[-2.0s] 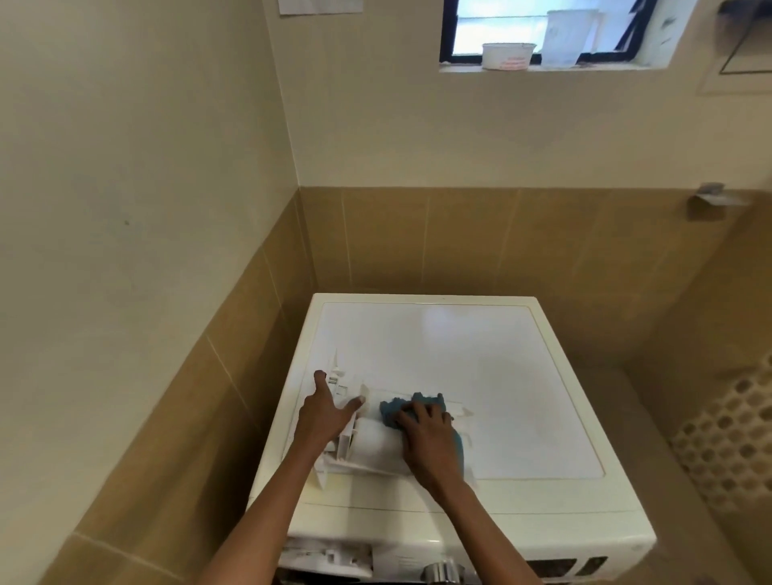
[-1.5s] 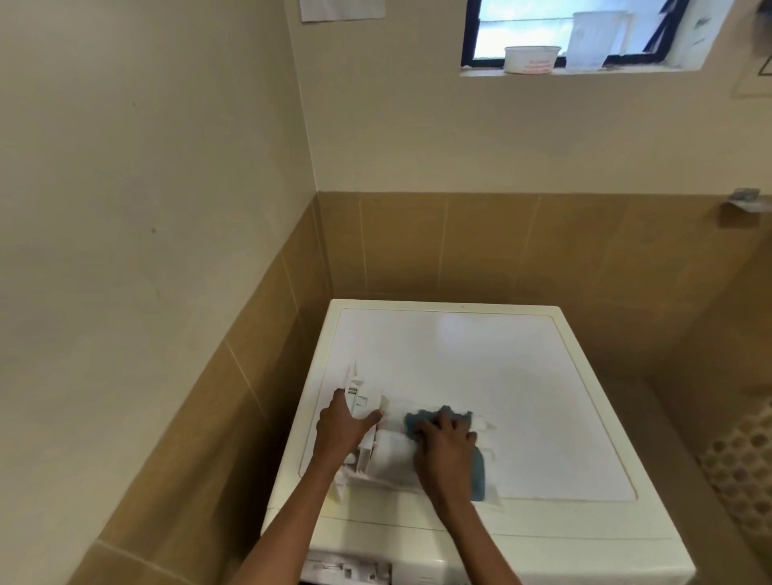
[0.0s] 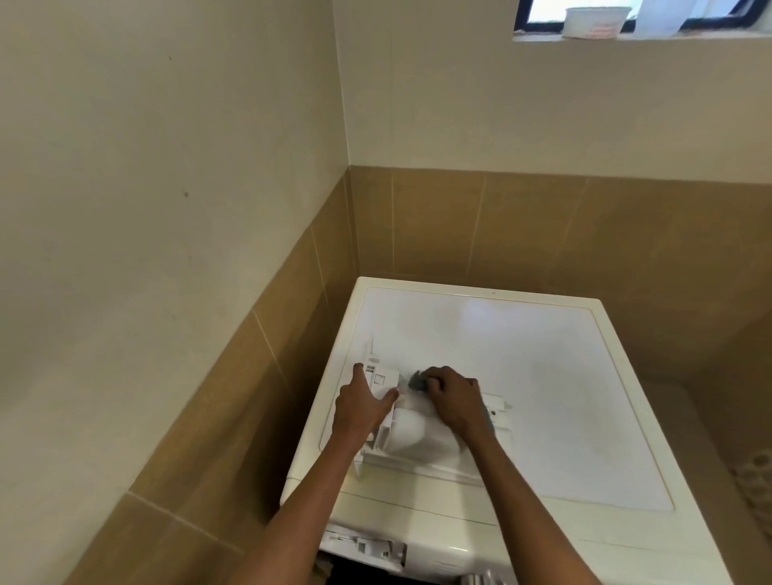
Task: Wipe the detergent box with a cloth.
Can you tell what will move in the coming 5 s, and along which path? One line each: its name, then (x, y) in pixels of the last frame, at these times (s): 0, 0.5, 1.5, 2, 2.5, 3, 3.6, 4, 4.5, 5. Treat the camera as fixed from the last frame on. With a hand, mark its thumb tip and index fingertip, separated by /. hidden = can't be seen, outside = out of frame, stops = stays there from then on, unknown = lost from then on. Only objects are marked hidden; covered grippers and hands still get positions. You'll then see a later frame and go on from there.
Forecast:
white plastic detergent drawer: (422, 426) (423, 426) (432, 429) (436, 431) (436, 430) (438, 427) (439, 425) (439, 422) (436, 425) (441, 430)
blue cleaning cloth: (425, 384) (444, 395) (427, 403) (402, 402) (387, 367) (424, 375) (422, 373) (418, 353) (420, 379) (525, 404)
left hand: (400, 387)/(364, 365) (398, 385)/(361, 360) (391, 362)/(364, 357) (385, 359)/(370, 359) (392, 366)/(365, 362) (415, 390)/(368, 363) (414, 392)/(369, 359) (414, 388)/(368, 357) (414, 396)/(369, 360) (414, 397)/(367, 364)
right hand: (432, 377)/(418, 380) (416, 376)/(406, 369) (437, 405)/(418, 403) (397, 440)/(376, 436) (403, 369)/(383, 380) (409, 361)/(398, 359) (407, 362)/(396, 360) (427, 341)/(414, 332) (423, 374)/(411, 377) (507, 392)/(505, 387)

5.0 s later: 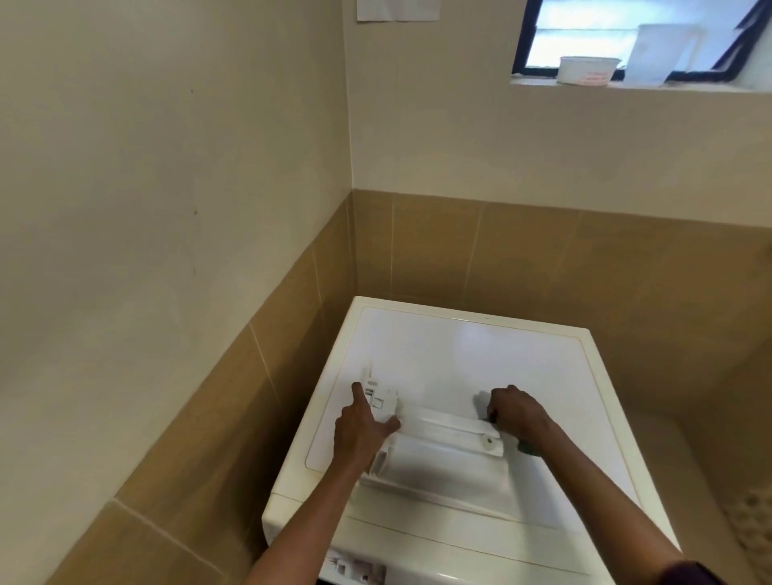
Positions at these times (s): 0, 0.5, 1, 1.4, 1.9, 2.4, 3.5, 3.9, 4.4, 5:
white plastic detergent drawer: (427, 451) (428, 443) (431, 419) (410, 386) (418, 378) (421, 390) (407, 410) (406, 399) (414, 392) (418, 400)
blue cleaning cloth: (511, 429) (436, 403) (473, 378) (493, 415) (507, 398) (522, 408) (467, 372) (411, 359) (457, 397) (526, 433)
left hand: (402, 417)/(358, 381) (400, 409)/(356, 374) (410, 413)/(375, 365) (377, 385)/(361, 330) (412, 405)/(443, 352) (368, 321)/(353, 332) (335, 349)/(376, 359) (368, 334)/(373, 331) (369, 346)/(383, 357) (373, 356)/(381, 368)
right hand: (495, 417)/(493, 411) (454, 407)/(433, 402) (489, 372)/(462, 361) (505, 421)/(480, 408) (475, 326)/(466, 346) (475, 353)/(476, 356) (436, 371)/(427, 336) (391, 375)/(386, 331) (484, 400)/(449, 396) (445, 396)/(439, 379)

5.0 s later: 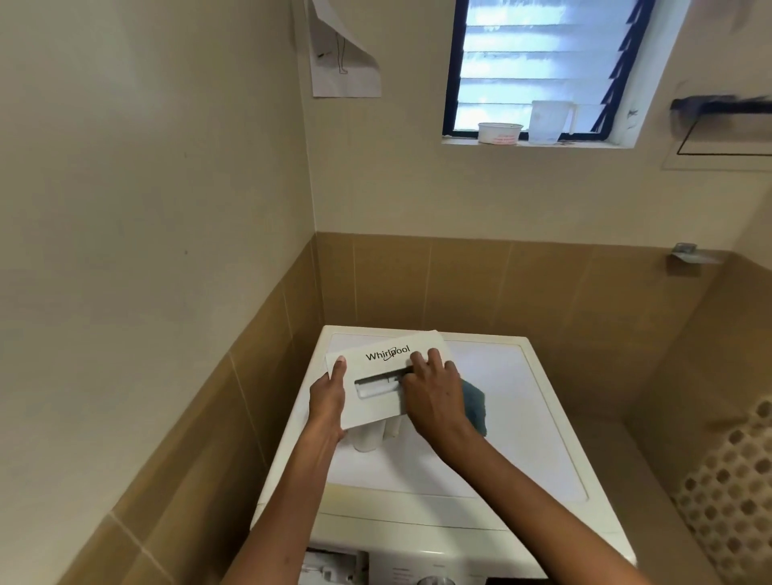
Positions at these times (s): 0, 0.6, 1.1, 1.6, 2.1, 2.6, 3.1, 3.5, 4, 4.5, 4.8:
white plastic detergent drawer: (384, 393) (385, 393) (384, 389) (384, 386) (383, 389) (397, 380) (428, 356) (423, 338) (378, 406) (387, 418) (387, 421)
blue cleaning cloth: (468, 403) (462, 401) (420, 369) (451, 351) (458, 365) (486, 389) (485, 434) (469, 403) (437, 452) (463, 425) (428, 348)
left hand: (344, 359)/(352, 371) (344, 358)/(354, 371) (336, 352)/(348, 364) (336, 352)/(344, 364) (332, 353)/(341, 366) (346, 345)/(360, 355) (406, 340)/(407, 337) (355, 401)/(377, 387) (358, 366)/(353, 350) (361, 389)/(342, 372) (359, 396)/(334, 379)
right hand: (404, 382)/(399, 371) (399, 376)/(387, 363) (452, 390)/(410, 384) (442, 331)/(419, 325) (445, 341)/(431, 330) (480, 361)/(468, 368) (461, 322)/(430, 340) (433, 340)/(434, 337) (387, 411)/(396, 391) (447, 422)/(432, 398) (405, 325)/(394, 320)

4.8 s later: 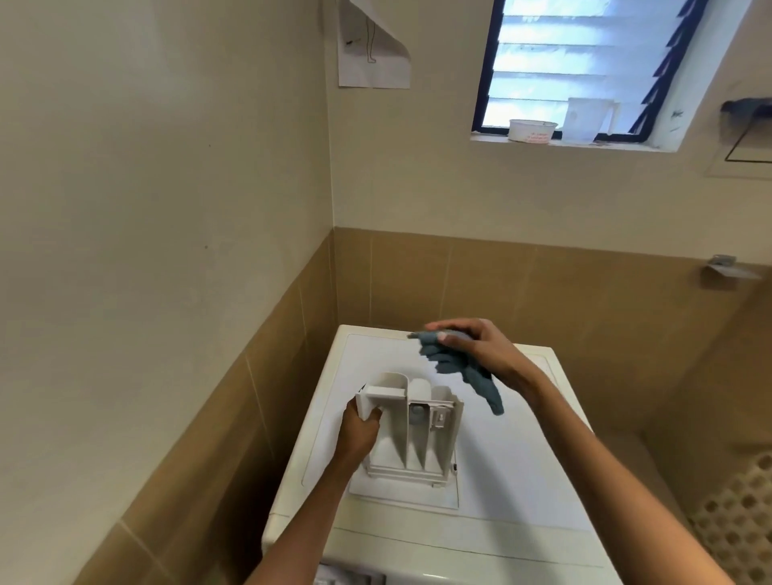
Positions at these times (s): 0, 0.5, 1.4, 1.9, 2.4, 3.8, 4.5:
white plastic detergent drawer: (410, 437) (409, 437) (408, 439) (407, 439) (407, 440) (409, 437) (424, 426)
blue cleaning cloth: (461, 364) (414, 360) (444, 355) (450, 370) (446, 383) (470, 431) (473, 439)
left hand: (381, 409)/(354, 388) (376, 412)/(361, 396) (377, 414)/(358, 394) (377, 413)/(359, 392) (378, 416)/(366, 395) (378, 420)/(362, 401) (394, 412)/(373, 377)
right hand: (437, 337)/(425, 331) (390, 375)/(376, 376) (436, 341)/(414, 350) (447, 361)/(420, 361) (445, 378)/(435, 391) (461, 401)/(454, 394) (463, 447)/(468, 426)

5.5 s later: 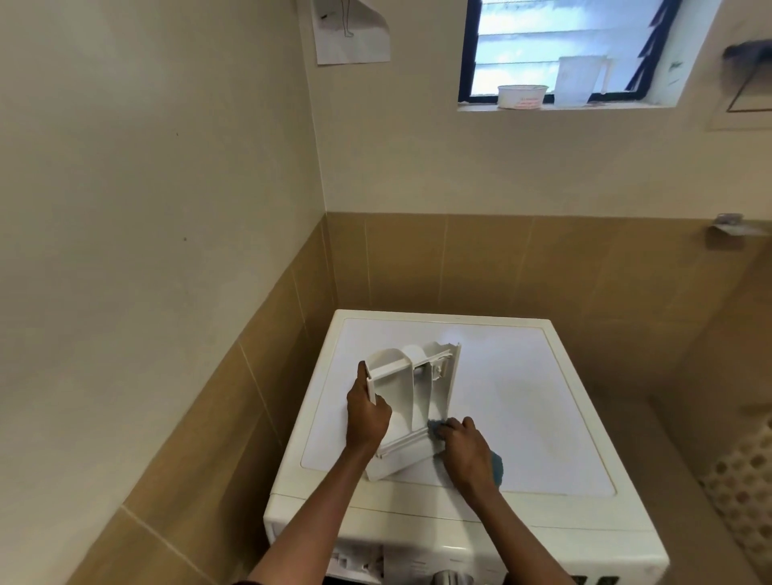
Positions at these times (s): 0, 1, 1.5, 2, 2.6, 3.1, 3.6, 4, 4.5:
white plastic detergent drawer: (411, 408) (413, 402) (409, 401) (407, 393) (395, 390) (375, 394) (377, 396) (389, 389) (389, 395)
blue cleaning cloth: (470, 451) (414, 433) (414, 438) (396, 447) (472, 413) (475, 411) (480, 404) (486, 410) (481, 434)
left hand: (386, 401)/(363, 363) (386, 400)/(360, 361) (380, 397)/(359, 356) (379, 382)/(357, 348) (368, 373)/(348, 345) (351, 346)/(347, 336) (377, 331)/(384, 312) (360, 344)/(329, 330) (326, 388)/(325, 391)
right hand: (451, 446)/(435, 429) (395, 482)/(393, 443) (423, 485)/(393, 447) (393, 465)/(383, 457) (475, 421)/(456, 416) (432, 357)/(439, 351) (442, 338)/(443, 355) (459, 357)/(466, 383) (459, 385)/(470, 409)

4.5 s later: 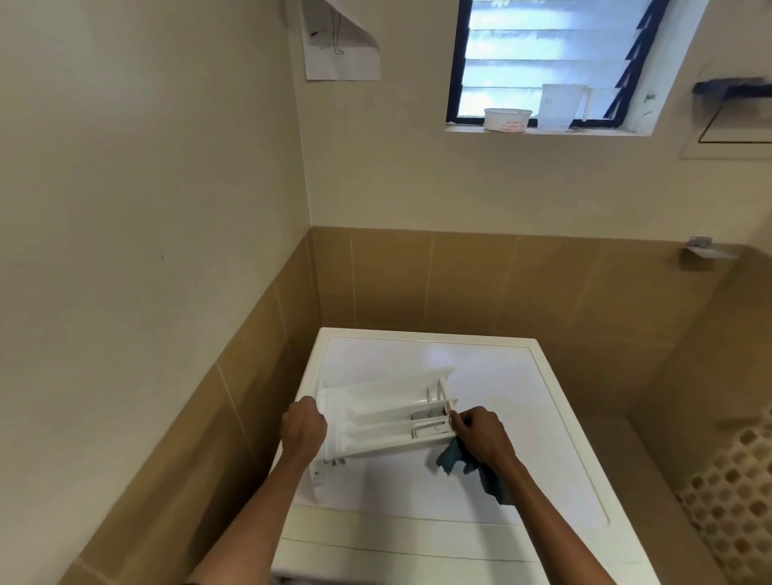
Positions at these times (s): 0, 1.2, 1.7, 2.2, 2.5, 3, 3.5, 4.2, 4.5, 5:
blue cleaning cloth: (474, 464) (487, 412) (564, 418) (655, 432) outside outside outside outside hidden hidden
left hand: (311, 415)/(310, 419) (495, 380)/(496, 363) (565, 373)/(567, 357) (667, 359)/(670, 338) (765, 369)/(745, 367) outside outside outside unknown
right hand: (451, 412)/(462, 438) (488, 379)/(492, 353) (594, 401)/(593, 401) (701, 449)/(718, 417) outside outside outside outside unknown

